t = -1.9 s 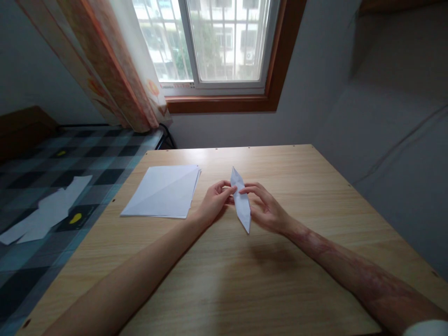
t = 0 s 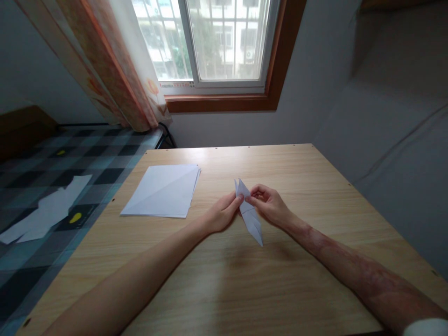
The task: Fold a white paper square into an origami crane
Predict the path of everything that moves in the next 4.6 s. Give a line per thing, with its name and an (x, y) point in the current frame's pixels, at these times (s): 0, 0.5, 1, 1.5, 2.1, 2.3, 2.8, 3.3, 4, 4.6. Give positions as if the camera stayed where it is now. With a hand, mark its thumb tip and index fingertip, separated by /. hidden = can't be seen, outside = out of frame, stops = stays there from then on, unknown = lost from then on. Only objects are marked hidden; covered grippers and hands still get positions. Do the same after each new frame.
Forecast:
folded white paper crane: (249, 211) (247, 203) (245, 198) (243, 191) (237, 199) (240, 201) (241, 192) (245, 191) (246, 203) (248, 197)
left hand: (245, 196)/(247, 203) (245, 192)/(242, 198) (242, 188)/(241, 193) (244, 194)/(242, 193) (235, 183)/(231, 188) (237, 185)/(235, 189) (245, 194)/(244, 197) (247, 199)/(248, 198) (250, 201)/(240, 210) (249, 200)/(246, 199)
right hand: (245, 199)/(249, 199) (249, 194)/(250, 188) (246, 196)/(248, 195) (248, 200)/(245, 197) (251, 205)/(235, 193) (247, 205)/(235, 198) (244, 200)/(247, 204) (245, 197)/(253, 200) (249, 192)/(248, 201) (251, 190)/(249, 195)

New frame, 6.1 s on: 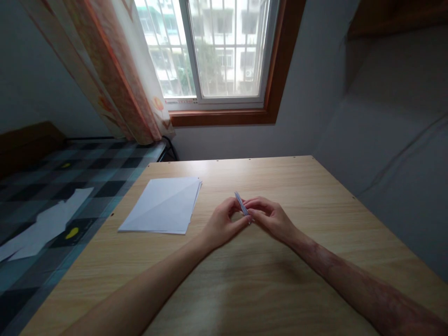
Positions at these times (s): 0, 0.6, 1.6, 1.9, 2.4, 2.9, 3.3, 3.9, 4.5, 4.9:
folded white paper crane: (242, 205) (243, 206) (247, 204) (246, 203) (245, 207) (244, 211) (244, 213) (245, 217) (246, 221) (245, 221)
left hand: (253, 219)/(250, 211) (246, 211)/(248, 211) (247, 210)/(244, 211) (245, 209)/(244, 206) (245, 206)/(247, 210) (247, 209)/(248, 214) (246, 206)/(245, 215) (248, 210)/(244, 220) (252, 220)/(251, 221) (251, 218)/(248, 222)
right hand: (249, 212)/(246, 209) (249, 209)/(248, 210) (249, 210)/(250, 209) (250, 208)/(252, 200) (249, 209)/(249, 209) (250, 209)/(245, 211) (250, 211)/(250, 215) stops

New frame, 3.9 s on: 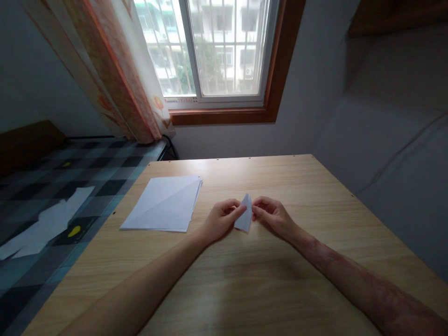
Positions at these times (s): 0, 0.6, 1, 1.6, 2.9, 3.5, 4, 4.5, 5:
folded white paper crane: (245, 215) (246, 218) (245, 219) (250, 208) stops
left hand: (248, 208)/(244, 217) (252, 217)/(250, 218) (251, 216)/(248, 220) (253, 218)/(247, 224) (252, 214)/(247, 218) (247, 213)/(246, 211) (247, 210)/(247, 211) stops
right hand: (252, 209)/(250, 212) (249, 211)/(251, 213) (248, 213)/(249, 213) (256, 202)/(260, 188) (254, 207)/(255, 207) (250, 217)/(248, 218) (253, 215)/(248, 218) (253, 208)/(256, 200) (251, 206)/(254, 212)

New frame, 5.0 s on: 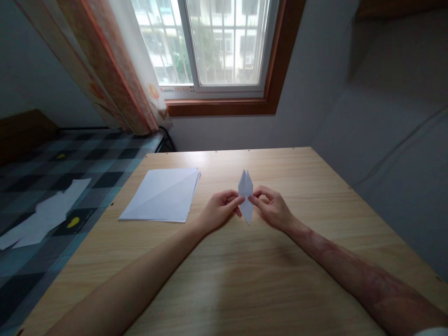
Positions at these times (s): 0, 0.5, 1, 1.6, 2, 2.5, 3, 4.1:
right hand: (249, 197)/(251, 203) (249, 199)/(251, 204) (248, 199)/(253, 205) (245, 205)/(246, 204) (247, 201)/(247, 203) (252, 194)/(255, 186) (250, 196)/(253, 196) (250, 205)/(243, 208)

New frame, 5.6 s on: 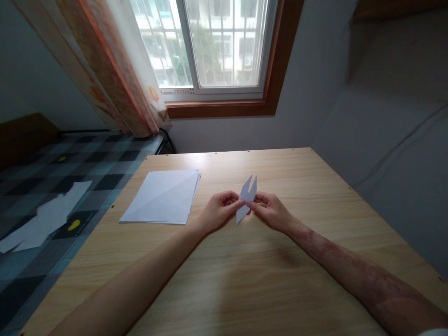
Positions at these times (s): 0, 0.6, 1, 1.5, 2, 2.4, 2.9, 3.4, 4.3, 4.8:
folded white paper crane: (246, 200) (243, 202) (244, 204) (245, 205) (243, 211) (239, 213) (237, 215) stops
right hand: (246, 203)/(246, 207) (256, 196)/(252, 197) (257, 195)/(256, 190) (259, 195)/(262, 192) (254, 196)/(258, 196) (252, 200)/(255, 201) (251, 202)/(253, 204) (250, 201)/(251, 206) (252, 201)/(252, 200) (249, 202)/(250, 204)

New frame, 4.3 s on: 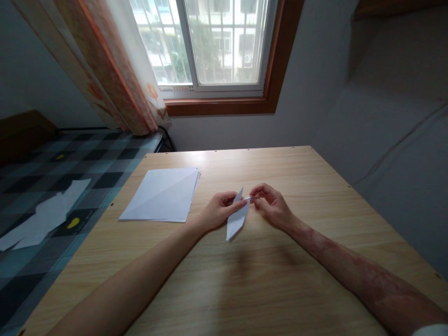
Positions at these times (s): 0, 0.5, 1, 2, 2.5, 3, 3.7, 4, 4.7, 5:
folded white paper crane: (237, 215) (238, 216) (238, 218) (237, 216) (237, 217) (236, 217) (246, 200) (245, 199) (245, 191) (246, 190)
left hand: (249, 203)/(243, 210) (249, 204)/(246, 209) (249, 205)/(243, 211) (248, 203)/(244, 206) (249, 204)/(244, 208) (248, 203)/(244, 207) (242, 201)/(247, 202) (247, 204)/(246, 201) (241, 199)/(245, 194) (239, 199)/(245, 196)
right hand: (251, 199)/(251, 198) (249, 200)/(249, 202) (248, 200)/(249, 199) (248, 202)/(250, 208) (248, 203)/(251, 211) (247, 205)/(250, 211) (258, 186)/(257, 190) (258, 187)/(259, 183) (254, 193)/(252, 195) (252, 194)/(251, 195)

